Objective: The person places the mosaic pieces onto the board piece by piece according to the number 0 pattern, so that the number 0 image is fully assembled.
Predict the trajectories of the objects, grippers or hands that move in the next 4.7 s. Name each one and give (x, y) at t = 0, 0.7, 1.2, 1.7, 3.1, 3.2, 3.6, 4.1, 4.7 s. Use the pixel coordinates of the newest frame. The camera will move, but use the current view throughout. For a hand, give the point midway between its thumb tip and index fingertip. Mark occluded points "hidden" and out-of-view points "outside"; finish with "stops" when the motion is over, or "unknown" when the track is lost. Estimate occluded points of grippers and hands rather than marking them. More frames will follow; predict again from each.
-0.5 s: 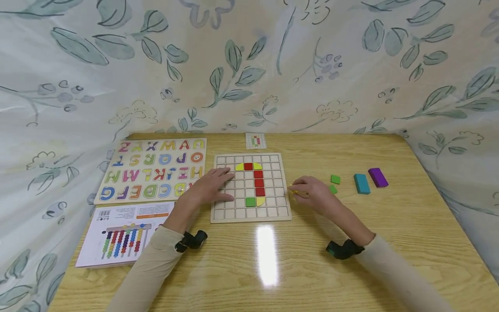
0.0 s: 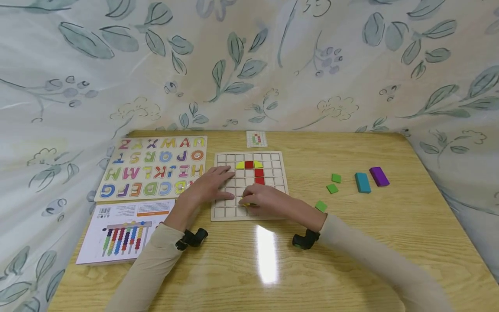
right hand: (246, 209) (241, 204) (241, 205) (240, 205) (244, 203) (244, 204) (260, 198) (342, 176) (345, 179)

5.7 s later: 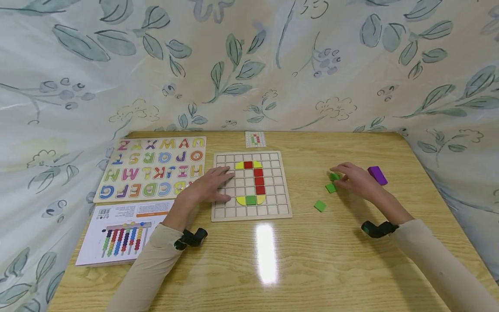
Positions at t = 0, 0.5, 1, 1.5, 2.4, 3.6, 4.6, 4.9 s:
green square mosaic piece: (334, 177) (334, 177) (335, 176) (334, 176) (333, 177) (278, 170) (239, 175) (239, 176)
right hand: (336, 177) (336, 178) (335, 181) (336, 180) (334, 178) (280, 174) (240, 176) (238, 176)

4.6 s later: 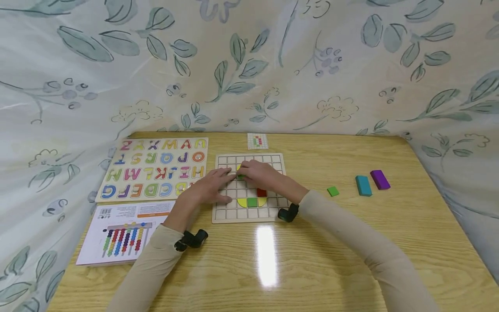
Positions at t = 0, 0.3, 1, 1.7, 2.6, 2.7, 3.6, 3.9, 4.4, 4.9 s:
right hand: (241, 178) (240, 178) (239, 176) (239, 177) (241, 178) (242, 178) (252, 182) (303, 187) (335, 189) (335, 189)

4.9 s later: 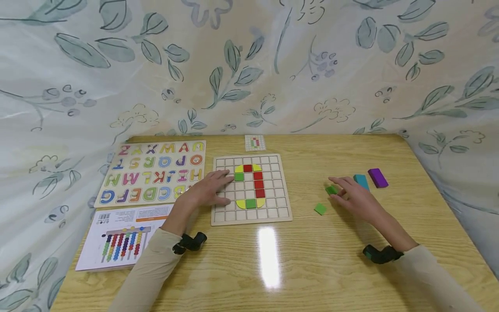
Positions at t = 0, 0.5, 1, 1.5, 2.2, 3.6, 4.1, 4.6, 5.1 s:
green square mosaic piece: (331, 190) (331, 190) (331, 190) (331, 189) (331, 190) (331, 189) (284, 192) (239, 187) (239, 187)
right hand: (333, 188) (332, 190) (332, 192) (332, 193) (333, 193) (331, 193) (288, 195) (242, 190) (238, 188)

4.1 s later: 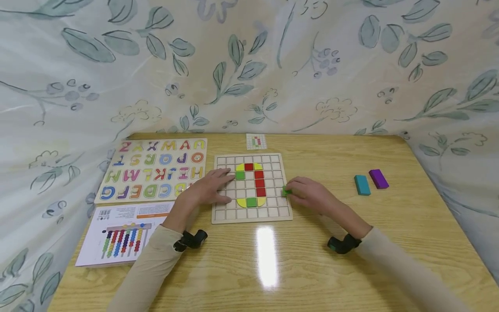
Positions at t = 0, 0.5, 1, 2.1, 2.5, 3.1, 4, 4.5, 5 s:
green square mosaic piece: (285, 192) (240, 186) stops
right hand: (289, 195) (243, 189) (239, 187) (238, 185) (239, 185) (239, 185) (239, 186) (241, 189) (259, 190)

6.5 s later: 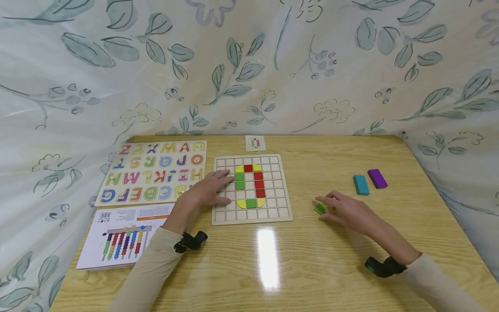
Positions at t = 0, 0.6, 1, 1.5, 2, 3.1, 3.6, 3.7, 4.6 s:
green square mosaic piece: (320, 208) (320, 210) (318, 211) (290, 214) (243, 200) (241, 195) stops
right hand: (321, 209) (320, 214) (320, 213) (290, 213) (244, 201) (241, 196) stops

